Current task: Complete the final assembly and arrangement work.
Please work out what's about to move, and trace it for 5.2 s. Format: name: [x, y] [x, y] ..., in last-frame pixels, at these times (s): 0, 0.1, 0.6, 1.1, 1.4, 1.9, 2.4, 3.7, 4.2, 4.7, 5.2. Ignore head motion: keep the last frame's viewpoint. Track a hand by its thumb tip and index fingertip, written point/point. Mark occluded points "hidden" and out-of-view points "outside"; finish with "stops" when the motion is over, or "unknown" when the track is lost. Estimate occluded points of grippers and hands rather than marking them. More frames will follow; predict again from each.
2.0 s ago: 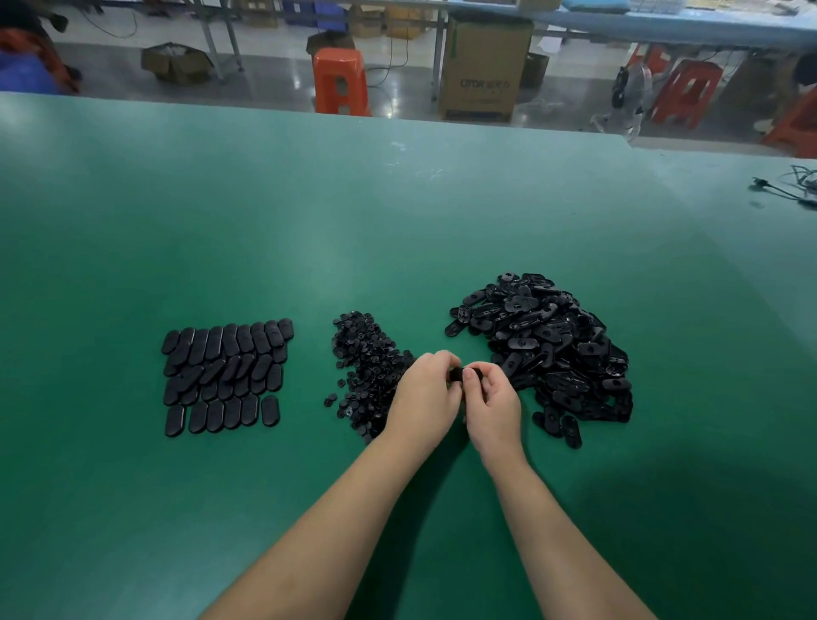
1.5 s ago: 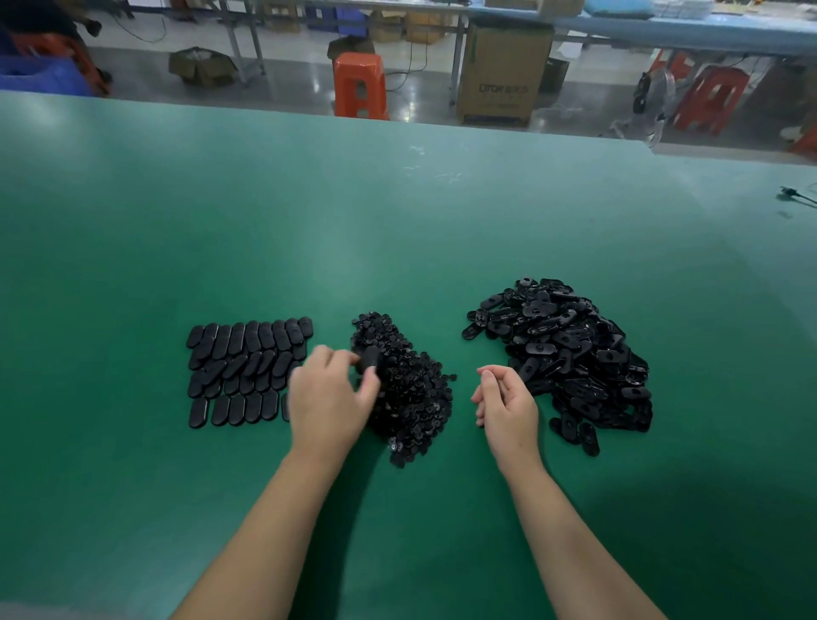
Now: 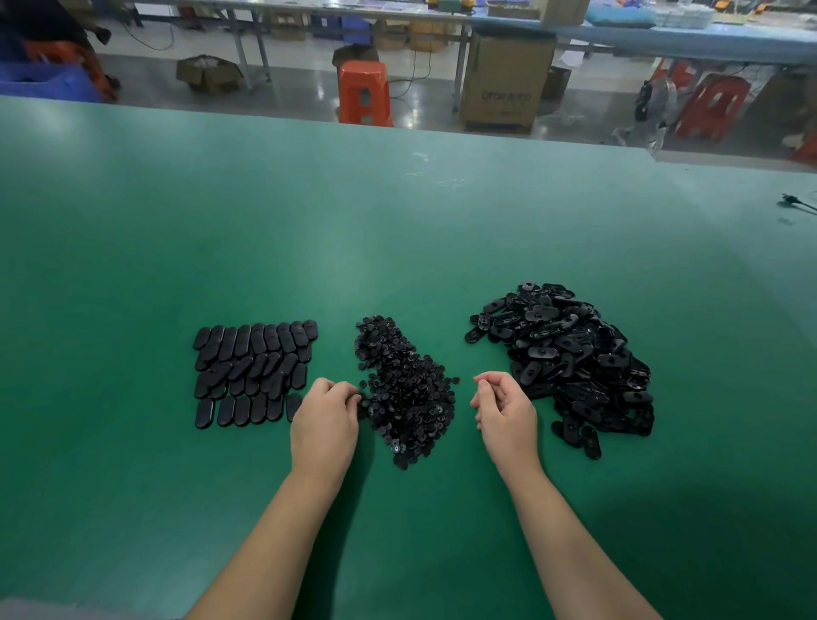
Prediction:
small black plastic button: hidden hidden hidden hidden hidden [370, 373] [365, 370] [372, 367] [464, 379] stops
left hand: [350, 392]/[352, 393] [353, 389]/[354, 393] [348, 396]/[352, 396] [355, 404]/[348, 414] [356, 386]/[352, 396] [365, 379]/[367, 374] [360, 378]/[364, 369] [367, 376]/[371, 360] [455, 380]/[465, 378] stops
right hand: [482, 385]/[473, 387] [482, 384]/[473, 386] [482, 385]/[473, 386] [482, 385]/[472, 386] [482, 385]/[472, 386] [478, 385]/[469, 385] [541, 366]/[526, 347] [478, 390]/[473, 372] [471, 391]/[469, 373] [474, 394]/[466, 375] [474, 394]/[464, 382]

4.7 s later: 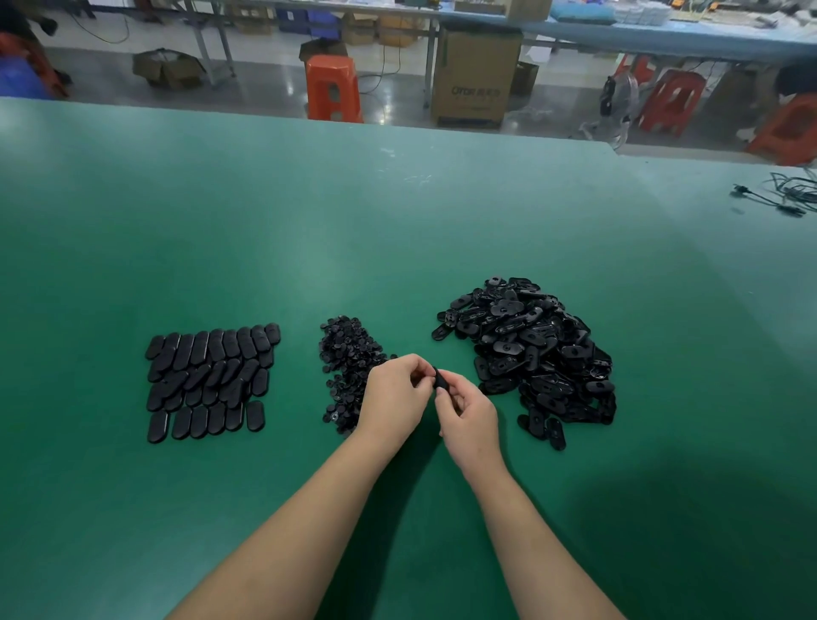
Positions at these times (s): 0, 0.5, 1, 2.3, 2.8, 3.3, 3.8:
black oval plastic shell: [440, 382] [442, 385] [444, 380] [441, 381] [448, 381] [343, 354] [225, 365]
left hand: [423, 379]/[431, 379] [424, 377]/[433, 378] [433, 384]/[440, 381] [433, 380]/[435, 381] [435, 382]/[442, 364] [342, 363]/[331, 350] [230, 362]/[223, 350]

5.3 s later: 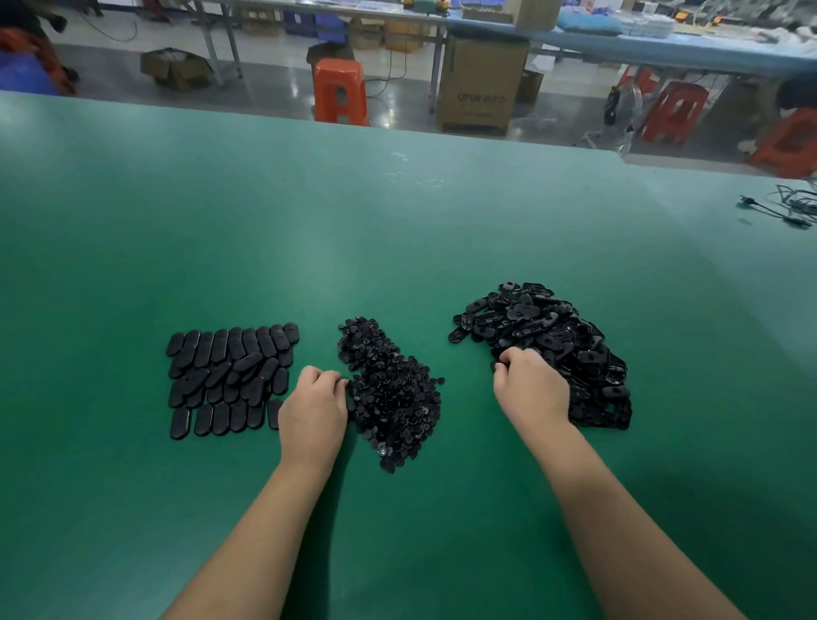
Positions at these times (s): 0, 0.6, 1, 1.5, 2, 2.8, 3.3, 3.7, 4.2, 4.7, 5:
black oval plastic shell: [498, 367] [490, 366] [471, 366] [447, 384] [445, 386] [446, 378] [450, 378] [451, 380] [447, 378] [448, 382] [455, 380]
small black plastic button: hidden hidden hidden [348, 373] [355, 368] [423, 368] [442, 373] [444, 378] hidden hidden hidden
left hand: [339, 383]/[337, 388] [345, 377]/[340, 387] [343, 384]/[348, 371] [344, 382]/[347, 366] [354, 375]/[356, 364] [417, 369]/[422, 369] [436, 376]/[444, 374] [435, 375]/[441, 378] [448, 386]/[448, 379] [440, 382]/[443, 385] [445, 381]/[443, 384]
right hand: [502, 359]/[507, 361] [489, 365]/[494, 361] [474, 364]/[466, 353] [460, 378]/[451, 374] [460, 380]/[453, 370] [459, 381]/[453, 380] [452, 390]/[452, 381] [453, 391]/[451, 383] [454, 383]/[450, 383] stops

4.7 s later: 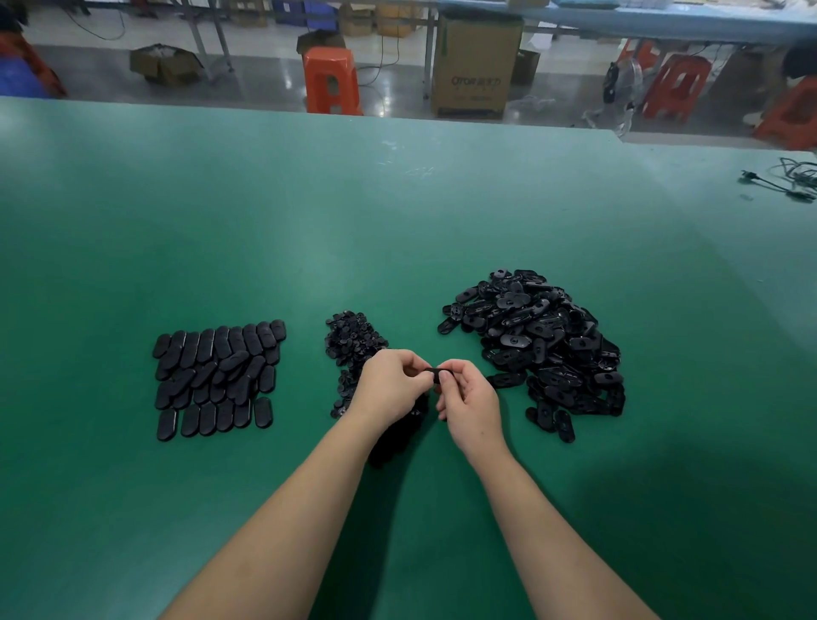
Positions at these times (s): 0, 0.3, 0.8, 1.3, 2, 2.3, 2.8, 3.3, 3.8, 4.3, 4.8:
black oval plastic shell: [435, 375] [442, 372] [436, 374] [235, 347] [225, 351] stops
black oval plastic shell: [507, 380] [507, 380] [507, 380] [507, 380] [507, 380] [507, 380] [507, 380] [501, 383] [486, 390] [482, 393] hidden
black oval plastic shell: hidden hidden hidden hidden hidden hidden hidden hidden hidden [485, 367] [442, 369]
left hand: [428, 375]/[431, 378] [433, 373]/[431, 377] [428, 374]/[436, 361] [243, 351]/[232, 344] [320, 355]/[322, 348] [323, 365]/[330, 358] [323, 377]/[337, 360] [325, 378]/[336, 368] [327, 374]/[330, 368] [327, 368]/[329, 369] [321, 370]/[328, 362]
right hand: [443, 375]/[437, 376] [441, 375]/[439, 374] [445, 370]/[440, 373] [443, 368]/[437, 366] [442, 372]/[433, 374] [441, 372]/[433, 376] [441, 381]/[430, 381] [504, 391]/[501, 375] [488, 392]/[491, 372] [488, 369]/[483, 372] [445, 380]/[440, 366]

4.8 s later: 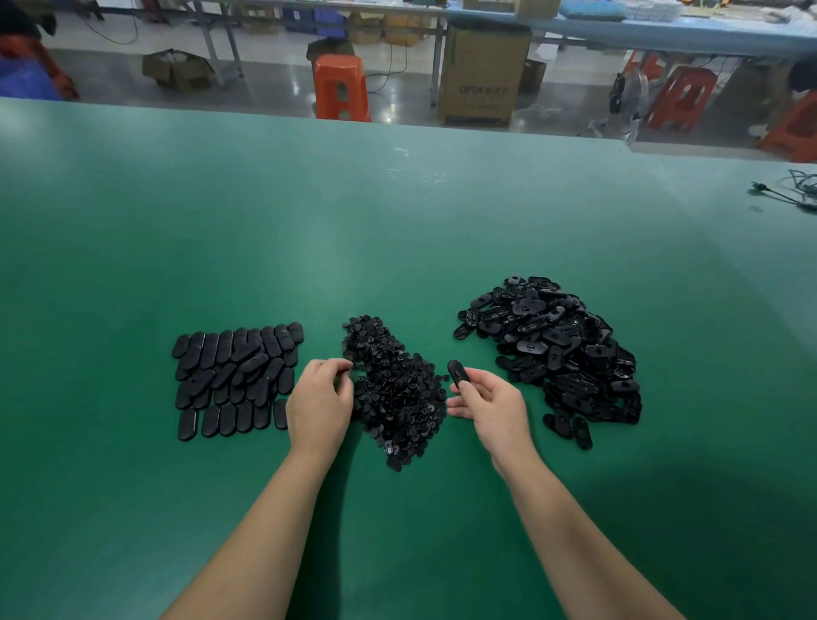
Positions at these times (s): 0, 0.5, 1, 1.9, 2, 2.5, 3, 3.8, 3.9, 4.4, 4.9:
black oval plastic shell: [460, 375] [452, 377] [452, 376] [460, 377] [462, 377] [457, 380] [454, 382] [455, 385] [454, 384] [366, 354] [215, 356]
small black plastic button: [349, 371] [343, 362] [401, 356] [454, 369] [455, 368] hidden hidden hidden hidden hidden hidden
left hand: [339, 373]/[346, 366] [342, 371]/[345, 353] [397, 360]/[402, 358] [448, 377]/[450, 376] [450, 383]/[456, 380] [447, 381]/[448, 372] [442, 383]/[445, 382] [443, 389]/[448, 381] [442, 388]/[448, 374] [361, 367]/[354, 351] [223, 355]/[206, 354]
right hand: [462, 385]/[458, 371] [458, 388]/[453, 373] [460, 388]/[453, 370] [460, 388]/[454, 376] [462, 388]/[457, 376] [457, 387]/[450, 379] [455, 389]/[449, 381] [456, 388]/[450, 382] [455, 386]/[450, 380] [456, 383]/[450, 382] [456, 385]/[448, 388]

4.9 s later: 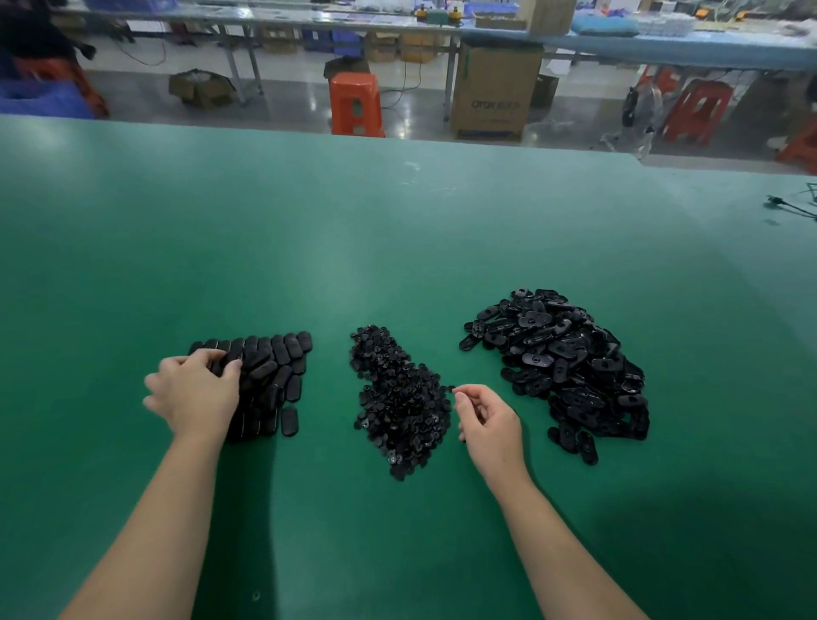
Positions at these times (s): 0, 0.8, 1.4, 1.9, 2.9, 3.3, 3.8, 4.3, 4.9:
black oval plastic shell: hidden hidden [500, 408] [502, 407] [487, 389] [478, 393] stops
small black plastic button: hidden hidden hidden hidden [348, 382] [348, 377] [384, 360] [428, 366] [446, 380]
left hand: [234, 362]/[218, 360] [352, 389]/[359, 374] [346, 386]/[347, 380] [350, 389]/[349, 387] [345, 385]/[349, 380] [343, 383]/[347, 368] [380, 361]/[388, 359] [424, 362]/[431, 375] [441, 385]/[445, 383]
right hand: [459, 396]/[451, 398] [462, 397]/[451, 400] [501, 400]/[494, 389] [501, 408]/[502, 400] [485, 392]/[484, 388] [476, 395]/[472, 390] [477, 396]/[471, 390] [476, 396]/[470, 390] [485, 398]/[474, 383]

